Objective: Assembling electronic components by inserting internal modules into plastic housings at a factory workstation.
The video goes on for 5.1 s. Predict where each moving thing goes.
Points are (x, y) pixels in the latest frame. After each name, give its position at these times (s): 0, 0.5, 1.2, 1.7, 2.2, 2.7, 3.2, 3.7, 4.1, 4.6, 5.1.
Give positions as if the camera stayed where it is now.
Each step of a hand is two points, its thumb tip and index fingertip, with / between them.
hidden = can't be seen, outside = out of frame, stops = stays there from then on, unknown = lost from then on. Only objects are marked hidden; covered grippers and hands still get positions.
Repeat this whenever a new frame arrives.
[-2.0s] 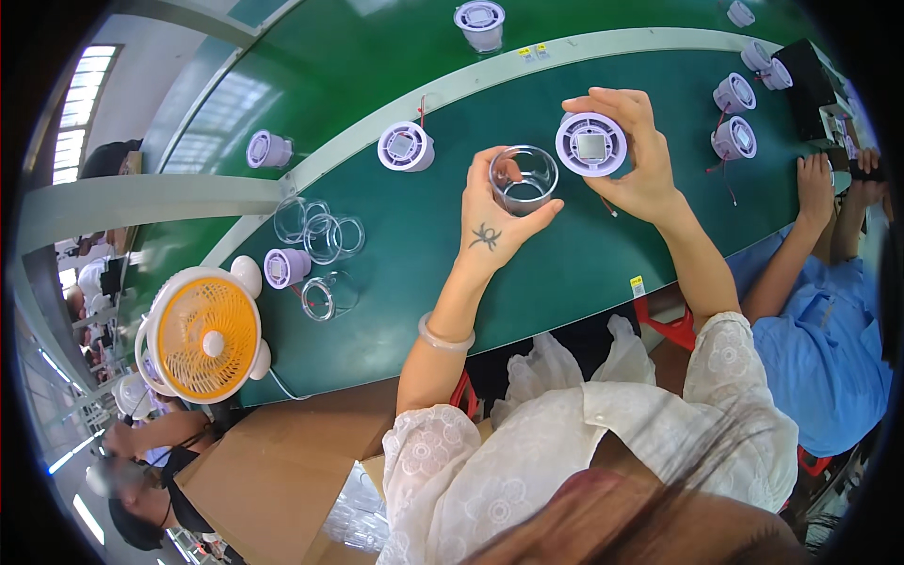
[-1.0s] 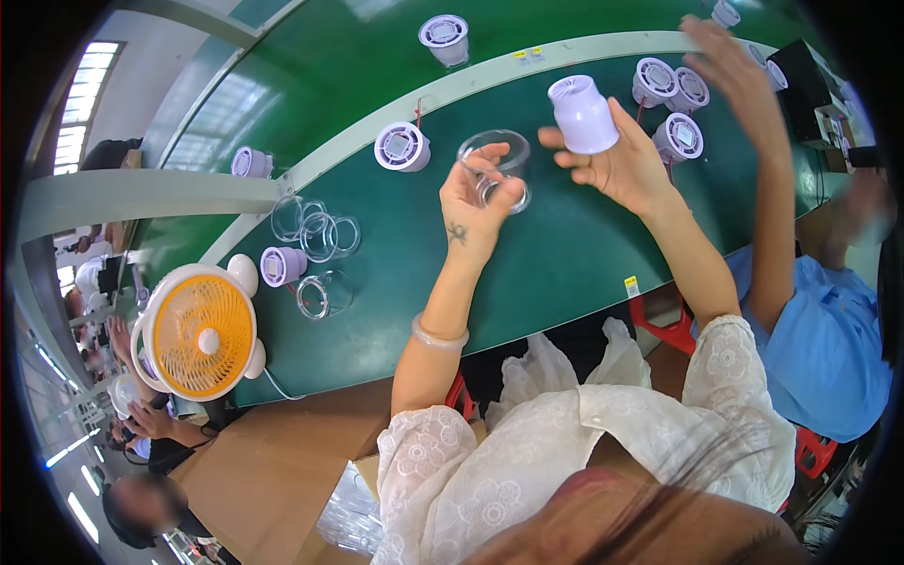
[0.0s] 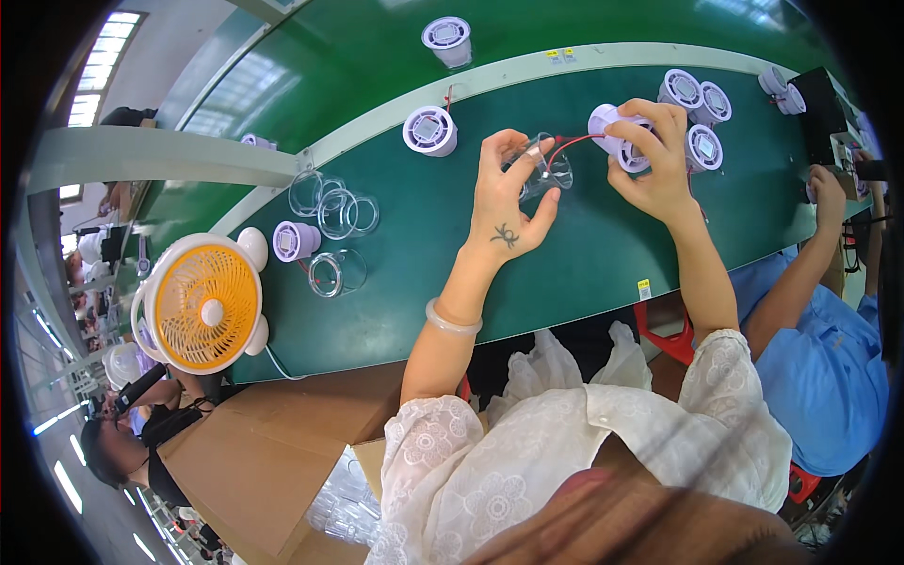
purple module with red wire: (621, 137) (590, 159) (564, 176) (576, 186) (597, 209) (601, 220) (543, 163) (558, 186) (617, 115) (614, 149) (546, 20)
clear plastic housing: (542, 165) (539, 158) (546, 181) (565, 186) (591, 209) (597, 220) (540, 170) (551, 186) (617, 112) (614, 150) (539, 23)
clear plastic housing: (346, 213) (346, 213) (346, 213) (346, 213) (346, 213) (346, 213) (346, 213) (346, 213) (346, 213) (346, 213) (409, 200)
left hand: (554, 191)/(548, 146) (557, 184)/(550, 149) (551, 166)/(549, 167) (594, 224)/(551, 153) (604, 249)/(573, 179) (616, 262)/(584, 189) (485, 151)/(567, 180) (532, 202)/(567, 168) (495, 149)/(516, 125) (492, 146)/(519, 128) (398, 171)/(362, 161)
right hand: (621, 157)/(609, 133) (595, 179)/(578, 159) (574, 183)/(571, 129) (603, 204)/(581, 141) (616, 156)/(572, 159) (645, 207)/(575, 161) (559, 218)/(558, 127) (558, 216)/(558, 156) (642, 101)/(571, 126) (659, 155)/(577, 95) (537, 36)/outside

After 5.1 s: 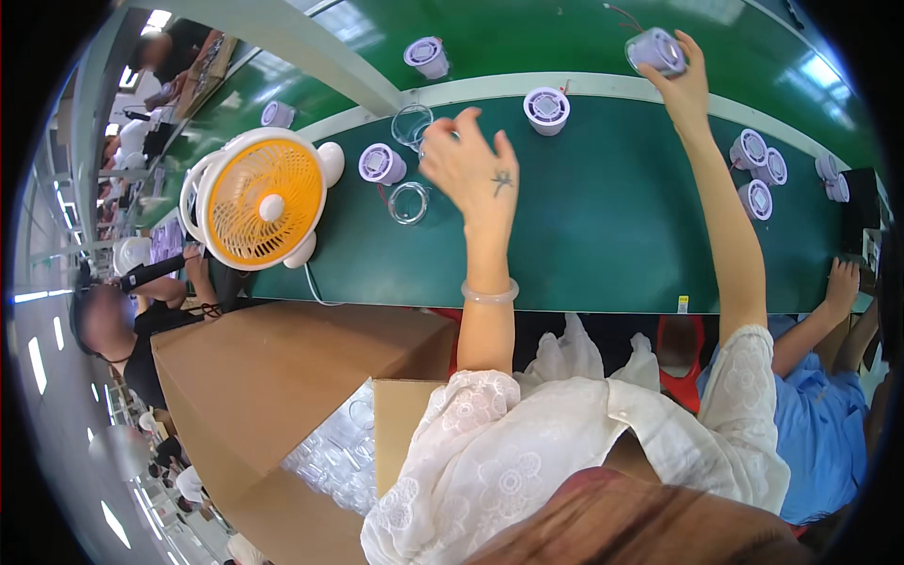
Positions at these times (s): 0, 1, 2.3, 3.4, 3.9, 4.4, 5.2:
purple module with red wire: (657, 54) (403, 56) stops
clear plastic housing: (651, 54) (405, 58) stops
purple module with red wire: (749, 148) (691, 139) (681, 158) (637, 179) (658, 170) (652, 219) (655, 222)
clear plastic housing: (510, 162) (637, 187) (612, 154) (614, 168) (642, 167) (649, 212) (655, 214)
left hand: (497, 136)/(470, 115) (627, 214)/(629, 173) (616, 183)/(607, 136) (614, 167)/(606, 176) (638, 231)/(602, 136) (648, 261)/(632, 195) (656, 263)/(639, 187)
right hand: (641, 64)/(673, 34) (684, 155)/(705, 95) (674, 167)/(683, 136) (635, 190)/(636, 152) (680, 170)/(657, 138) (681, 169)/(636, 168) (715, 192)/(644, 160)

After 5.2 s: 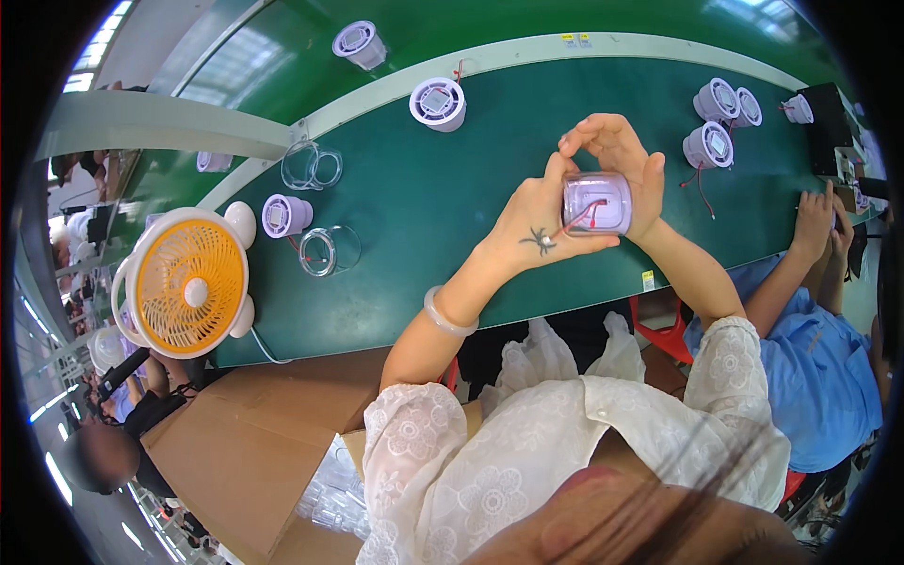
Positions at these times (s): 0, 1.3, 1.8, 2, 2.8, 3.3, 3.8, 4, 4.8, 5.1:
purple module with red wire: (599, 203) (531, 140) (537, 130) (543, 130) (574, 112) (591, 101) (599, 115) stops
clear plastic housing: (593, 203) (526, 144) (527, 132) (506, 122) (386, 185) (348, 146) (338, 151) stops
left hand: (610, 245)/(575, 162) (567, 160)/(501, 125) (524, 141)/(508, 122) (503, 138)/(500, 145) (425, 169)/(364, 184) (390, 145)/(339, 173) (383, 490)/(378, 474) (371, 456)/(356, 458) (364, 491)/(363, 486) (375, 491)/(376, 488)
right hand: (667, 157)/(573, 131) (546, 168)/(551, 142) (521, 168)/(549, 98) (527, 156)/(549, 85) (562, 127)/(567, 76) (581, 111)/(582, 62) (404, 430)/(385, 443) (347, 442)/(316, 436) (337, 404)/(335, 417) (346, 433)/(326, 441)

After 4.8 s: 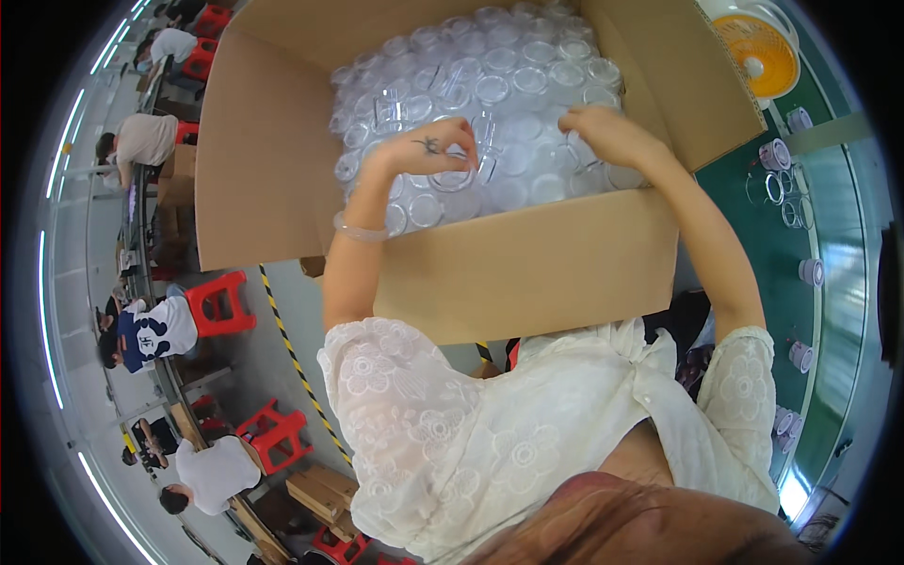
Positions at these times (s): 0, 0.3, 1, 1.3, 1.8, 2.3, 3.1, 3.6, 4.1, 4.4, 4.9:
purple module with red wire: (801, 356) (801, 356) (801, 356) (801, 356) (801, 356) (801, 356) (801, 367) (812, 379) (805, 371) (803, 373) (801, 355)
clear plastic housing: hidden (524, 149) (747, 300) (774, 276) (779, 248) (771, 271) (797, 346) (812, 343) (813, 335) stops
clear plastic housing: hidden hidden (766, 245) (792, 248) (799, 247) (787, 255) (800, 284) stops
clear plastic housing: hidden hidden (741, 247) (779, 254) (788, 218) (782, 239) (791, 248) stops
bunch of clear plastic housings: (455, 167) (465, 166) (542, 201) (747, 261) (754, 196) (761, 226) (772, 234) stops
left hand: (467, 168)/(471, 165) (469, 183)/(470, 183) (521, 213)/(537, 201) (737, 250)/(740, 248) (752, 201)/(753, 197) (753, 237)/(767, 223) (779, 323)/(781, 318) (797, 340)/(806, 317) (784, 337)/(795, 317) (773, 335)/(799, 333) (783, 337)/(786, 331)
right hand: (595, 142)/(568, 133) (535, 142)/(497, 110) (754, 287)/(753, 266) (780, 270)/(781, 252) (782, 242)/(781, 226) (765, 255)/(780, 237) (791, 358)/(811, 360) (797, 365)/(826, 386) (800, 365)/(806, 364) (793, 360)/(803, 368) (786, 348)/(800, 349)

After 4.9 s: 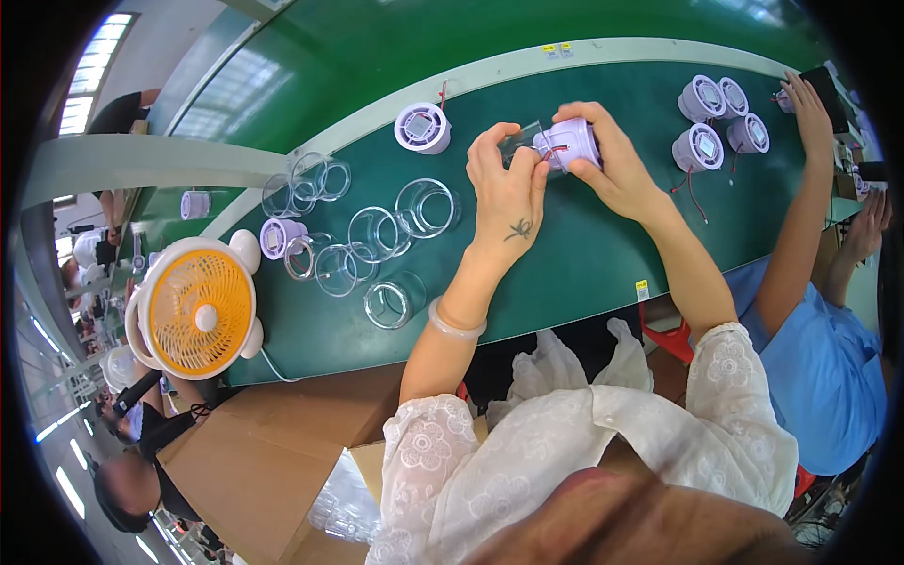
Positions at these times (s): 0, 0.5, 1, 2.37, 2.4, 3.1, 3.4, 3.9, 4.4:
purple module with red wire: (569, 147) (585, 147) (577, 187) (591, 118) (591, 117) (503, 5) stops
purple module with red wire: (698, 148) (698, 148) (698, 148) (698, 148) (698, 148) (698, 148) (698, 148) (581, 138) (591, 148)
clear plastic housing: (525, 148) (556, 161) (565, 191) (588, 122) (589, 120) (400, 53) stops
clear plastic housing: (427, 208) (427, 208) (427, 208) hidden hidden (523, 173) (524, 163) (479, 165) (499, 164)
left hand: (545, 165)/(536, 159) (555, 197)/(520, 141) (588, 223)/(555, 154) (501, 189)/(458, 166) (485, 189)/(443, 177) (534, 191)/(534, 181) (554, 187)/(503, 133) (517, 172)/(453, 139) (538, 192)/(475, 143)
right hand: (563, 165)/(566, 118) (595, 148)/(580, 111) (627, 152)/(579, 155) (623, 99)/(556, 126) (619, 97)/(557, 128) (543, 35)/outside (715, 176)/(682, 114) (573, 163)/(587, 90) (608, 160)/(585, 101)

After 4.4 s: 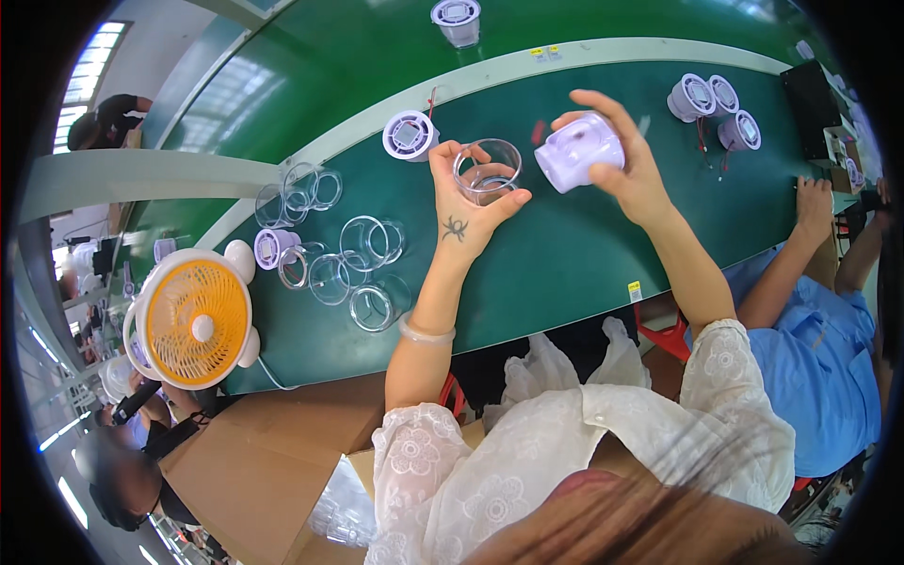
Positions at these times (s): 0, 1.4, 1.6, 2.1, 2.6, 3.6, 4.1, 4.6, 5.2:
purple module with red wire: (579, 151) (560, 166) (544, 165) (565, 171) (572, 211) (546, 184) (572, 110) (564, 91) (518, 12)
clear plastic housing: (487, 169) (511, 160) (522, 168) (547, 176) (566, 211) (539, 184) (570, 106) (560, 86) (517, 17)
clear plastic housing: (371, 243) (371, 243) (371, 243) (371, 243) (371, 243) (371, 243) (369, 239) (367, 235) (529, 195)
left hand: (528, 196)/(465, 148) (533, 181)/(521, 171) (534, 174)/(522, 180) (573, 229)/(520, 147) (582, 248)/(550, 191) (572, 223)/(515, 147) (447, 227)/(405, 216) (395, 241)/(375, 217) (515, 206)/(531, 196)
right hand: (596, 163)/(573, 104) (554, 179)/(552, 134) (549, 166)/(543, 136) (603, 160)/(563, 132) (625, 181)/(553, 163) (548, 211)/(534, 156) (596, 99)/(543, 124) (602, 76)/(546, 89) (620, 57)/(613, 9)

